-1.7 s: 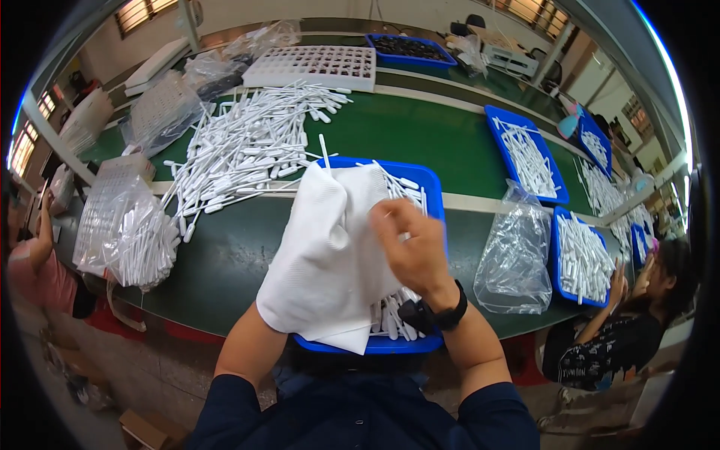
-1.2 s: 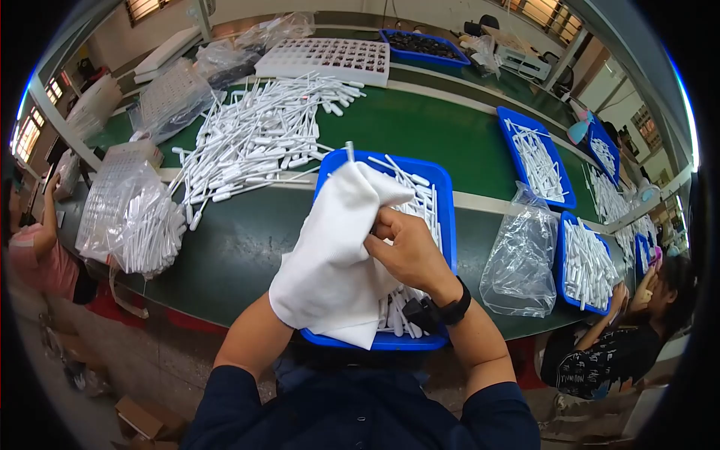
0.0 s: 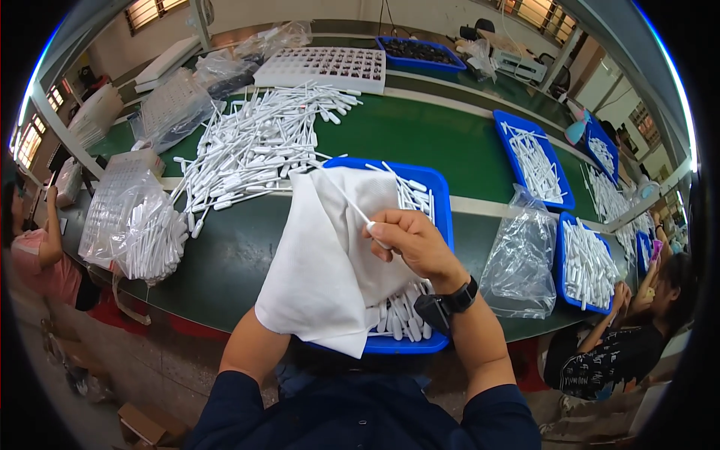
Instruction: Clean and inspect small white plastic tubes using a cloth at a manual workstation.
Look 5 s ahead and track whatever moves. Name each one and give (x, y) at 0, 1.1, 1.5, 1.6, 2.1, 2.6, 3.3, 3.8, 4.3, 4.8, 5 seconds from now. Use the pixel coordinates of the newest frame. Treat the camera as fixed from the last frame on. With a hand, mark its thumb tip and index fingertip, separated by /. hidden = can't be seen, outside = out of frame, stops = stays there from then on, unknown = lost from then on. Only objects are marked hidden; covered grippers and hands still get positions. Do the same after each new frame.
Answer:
white cloth: (322, 259) (320, 262) (354, 261) (354, 262) (319, 253) (319, 256) (323, 254) (309, 248) (326, 263) (342, 266) (344, 268)
white plastic tube: (351, 205) (362, 183) (427, 125) (480, 113) hidden hidden hidden hidden hidden hidden hidden
white plastic tube: hidden hidden hidden hidden hidden hidden hidden hidden (368, 160) (405, 191) (409, 191)
left hand: (337, 251)/(327, 224) (325, 213)/(332, 205) (451, 216)/(456, 224) (452, 216)/(459, 229) (316, 170)/(361, 199) (302, 177)/(343, 202) (330, 200)/(339, 204) (346, 211)/(343, 189) (383, 248)/(386, 199) (383, 213)/(397, 201) (385, 213)/(399, 203)
right hand: (373, 229)/(364, 239) (383, 219)/(371, 225) (442, 159)/(438, 158) (495, 142)/(495, 142) (428, 113)/(429, 112) (346, 122)/(354, 118) (349, 232)/(337, 232) (348, 234)/(339, 237) (379, 197)/(377, 192) (417, 175)/(395, 190) (421, 173)/(398, 189)

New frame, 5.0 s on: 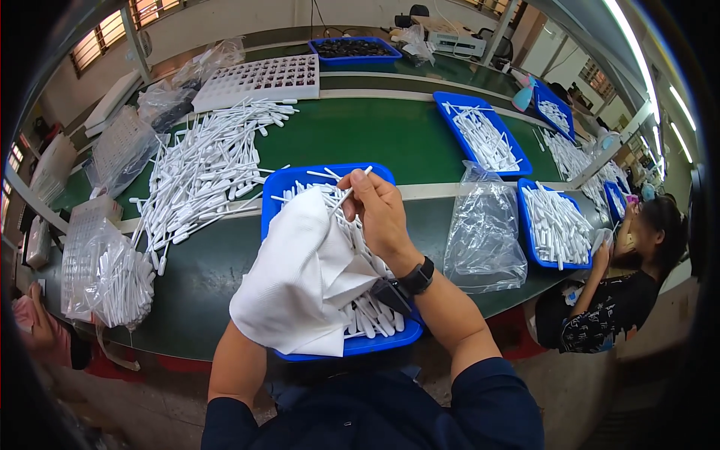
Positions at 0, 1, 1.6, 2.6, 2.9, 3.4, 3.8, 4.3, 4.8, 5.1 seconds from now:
white cloth: (298, 279) (290, 279) (290, 284) (281, 279) (282, 271) (286, 269) (275, 262) (283, 273) (286, 279) (283, 273)
white plastic tube: (348, 192) (342, 194) (387, 194) hidden hidden hidden hidden hidden hidden hidden
white plastic tube: hidden hidden hidden (279, 134) (262, 158) (284, 205) (303, 242) (270, 182) (273, 187) (275, 167)
left hand: (325, 220)/(339, 207) (310, 219)/(326, 204) (348, 274)/(341, 202) (309, 273)/(282, 228) (298, 296)/(277, 257) (307, 270)/(298, 239) (317, 258)/(311, 227) (336, 265)/(323, 227) (334, 279)/(322, 239) (315, 244)/(305, 224)
right hand: (357, 173)/(339, 192) (355, 175)/(338, 191) (382, 160)/(372, 174) (292, 135)/(302, 131) (304, 193)/(294, 202) (308, 246)/(303, 246) (308, 248)/(311, 246) (310, 237)/(306, 240) (312, 235)/(307, 236) (308, 244)/(301, 230)

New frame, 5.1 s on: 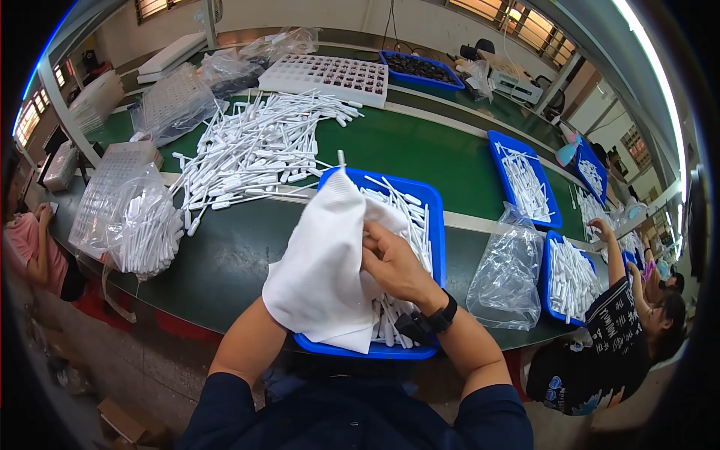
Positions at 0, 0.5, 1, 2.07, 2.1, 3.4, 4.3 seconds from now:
white cloth: (324, 264) (336, 281) (338, 277) (323, 267) (323, 266) (316, 259) (335, 275)
white plastic tube: (342, 163) (413, 216) (415, 218) hidden hidden hidden hidden
white plastic tube: hidden hidden hidden hidden hidden (349, 210) (393, 198)
left hand: (363, 245)/(356, 224) (383, 260)/(395, 232) (399, 239)/(405, 222) (364, 229)/(357, 194) (365, 226)/(358, 191) (352, 192)/(364, 202) (384, 254)/(393, 229)
right hand: (356, 243)/(351, 228) (423, 200)/(408, 206) (436, 198)/(422, 209) (322, 150)/(331, 148) (322, 149)/(332, 147) (345, 240)/(348, 232) (386, 204)/(385, 210)

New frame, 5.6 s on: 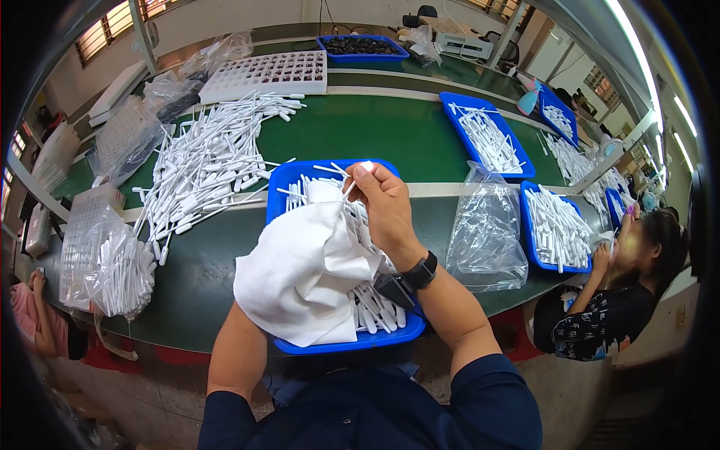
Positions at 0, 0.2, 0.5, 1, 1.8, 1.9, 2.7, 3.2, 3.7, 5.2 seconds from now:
white cloth: (304, 270) (304, 270) (304, 268) (309, 274) (292, 261) (290, 264) (291, 241) (284, 253) (299, 266) (311, 277)
white plastic tube: hidden hidden hidden hidden hidden hidden hidden (317, 240) (329, 239) (380, 207)
left hand: (334, 277)/(335, 225) (332, 281)/(333, 229) (334, 270)/(334, 224) (343, 218)/(352, 212) (311, 206)/(316, 186) (307, 206)/(311, 186) (346, 243)/(357, 226) (321, 254)/(323, 222) (329, 226)/(336, 211) (348, 228)/(368, 237)

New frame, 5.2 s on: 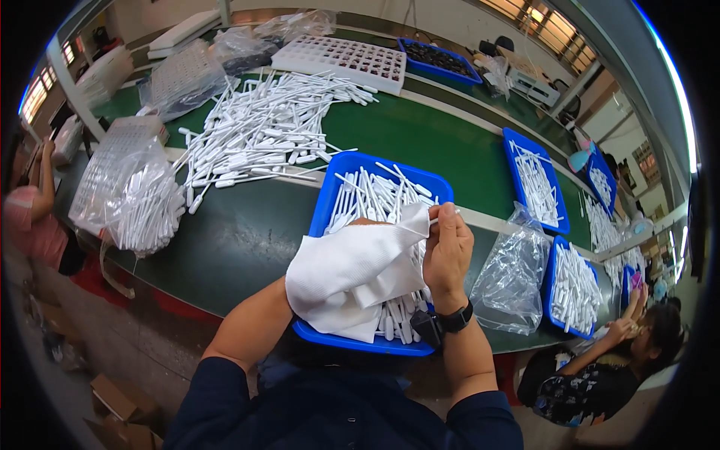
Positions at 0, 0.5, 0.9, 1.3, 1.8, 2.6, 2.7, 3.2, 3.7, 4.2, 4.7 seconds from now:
white cloth: (352, 270) (310, 249) (339, 259) (354, 252) (336, 245) (359, 263) (354, 263) (347, 275) (340, 277) (360, 279) (326, 271)
white plastic tube: hidden hidden (325, 153) (334, 138) (357, 139) (399, 165) (387, 162) (419, 223) (415, 225) (426, 222) (421, 226)
left hand: (405, 234)/(416, 247) (362, 181)/(378, 189) (384, 200)/(393, 202) (387, 218)/(380, 216) (354, 191)/(376, 211) (398, 281)/(417, 233) (394, 276)/(412, 228) (378, 297)/(397, 269) (370, 291)/(387, 266) (408, 263)/(417, 252) (387, 242)/(371, 208)
right hand: (448, 206)/(423, 215) (428, 181)/(431, 181) (332, 151)/(337, 150) (353, 145)/(362, 141) (369, 204)/(366, 205) (381, 239)/(377, 228) (380, 247)/(374, 239) (432, 208)/(413, 212) (431, 210)/(411, 214) (434, 208)/(416, 212) (451, 206)/(434, 212)

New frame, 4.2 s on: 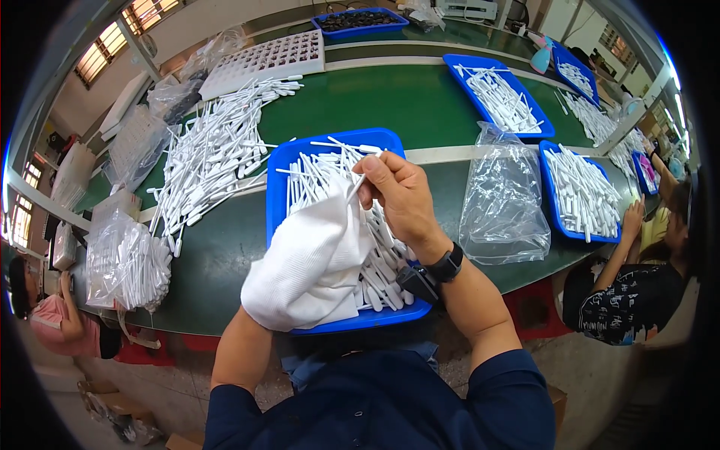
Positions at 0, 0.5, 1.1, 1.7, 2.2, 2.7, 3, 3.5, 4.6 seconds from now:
white cloth: (308, 261) (264, 264) (246, 265) (260, 260) (280, 251) (289, 222) (292, 227) (296, 223) (304, 249)
white plastic tube: hidden hidden hidden (299, 118) (375, 117) (365, 129) (346, 140) (311, 188) (379, 172)
left hand: (351, 229)/(361, 215) (296, 218)/(286, 191) (301, 242)/(240, 197) (293, 237)/(276, 217) (306, 196)/(312, 201) (303, 177)/(320, 180) (294, 178)/(317, 177) (283, 204)/(304, 195) (348, 238)/(356, 202)
right hand: (368, 163)/(354, 175) (391, 154)/(379, 166) (267, 137)/(270, 135) (278, 103)/(287, 94) (388, 141)/(377, 143) (379, 159)/(369, 162) (366, 175)/(359, 175) (339, 213)/(332, 210) (366, 167)/(353, 173)

